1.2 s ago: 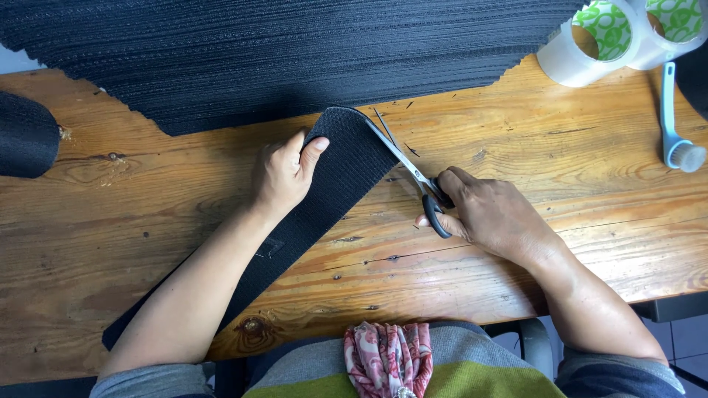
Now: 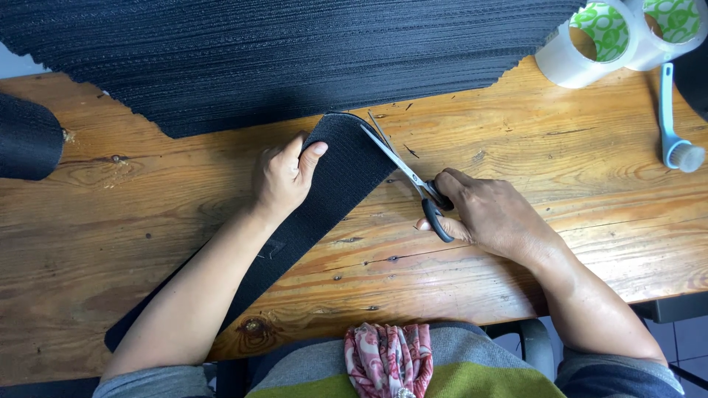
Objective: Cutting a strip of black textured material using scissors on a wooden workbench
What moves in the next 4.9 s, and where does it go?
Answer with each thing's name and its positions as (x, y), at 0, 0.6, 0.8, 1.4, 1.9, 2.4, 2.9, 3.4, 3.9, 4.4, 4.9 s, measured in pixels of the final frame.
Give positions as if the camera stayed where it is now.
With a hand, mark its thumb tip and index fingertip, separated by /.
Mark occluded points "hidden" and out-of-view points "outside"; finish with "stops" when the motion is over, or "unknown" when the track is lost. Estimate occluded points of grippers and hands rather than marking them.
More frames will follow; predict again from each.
black-handled scissors: (417, 180) (422, 180) (423, 180) (424, 180) (420, 177) (418, 176) (439, 155) (424, 170) (415, 164) (407, 157) (407, 156)
left hand: (321, 147)/(311, 147) (321, 147)/(311, 145) (322, 148)/(313, 147) (320, 148)/(312, 145) (321, 151)/(313, 151) (324, 151)/(315, 149) (324, 150)/(313, 151) (322, 146)/(313, 146) (310, 135)/(310, 138) stops
right hand: (419, 225)/(444, 202) (426, 219)/(447, 199) (426, 220)/(449, 199) (432, 216)/(452, 199) (428, 216)/(448, 196) (432, 209)/(448, 196) (450, 191)/(461, 181) (429, 204)/(445, 192) (409, 207)/(427, 189) (402, 196)/(415, 185) (399, 193)/(412, 182)

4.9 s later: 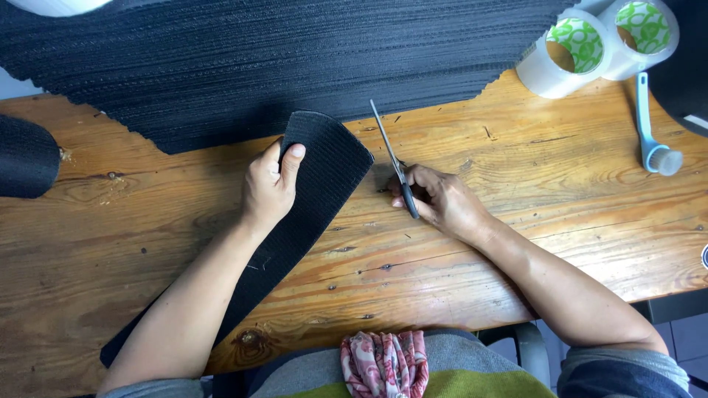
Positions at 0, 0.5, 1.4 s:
black-handled scissors: (396, 166) (402, 172) (418, 173)
left hand: (298, 148)/(300, 150) (303, 147)/(302, 152) (321, 151)/(310, 168)
right hand: (390, 202)/(402, 190) (384, 209)/(399, 195) (423, 209)/(438, 207)

